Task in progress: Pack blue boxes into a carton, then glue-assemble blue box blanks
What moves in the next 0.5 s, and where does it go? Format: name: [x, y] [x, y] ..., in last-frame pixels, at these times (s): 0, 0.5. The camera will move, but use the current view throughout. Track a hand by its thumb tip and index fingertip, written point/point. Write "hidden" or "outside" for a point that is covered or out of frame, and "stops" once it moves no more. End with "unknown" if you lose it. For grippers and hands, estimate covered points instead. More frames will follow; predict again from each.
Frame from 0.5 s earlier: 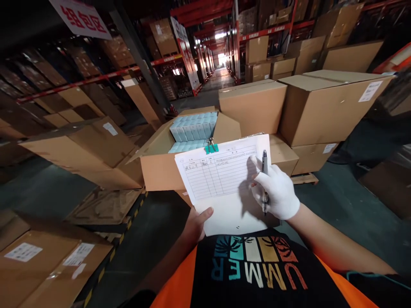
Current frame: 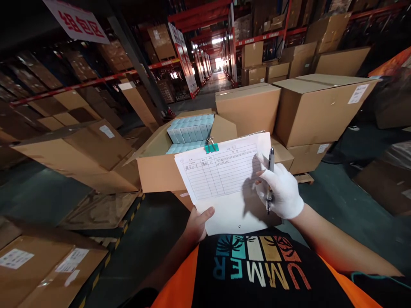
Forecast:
paper forms with teal binder clip: [226, 182] [237, 183]
black pen: [270, 180] [259, 198]
left hand: [215, 206]/[212, 191] [220, 207]/[220, 195]
right hand: [261, 178]/[255, 175] [252, 193]/[242, 189]

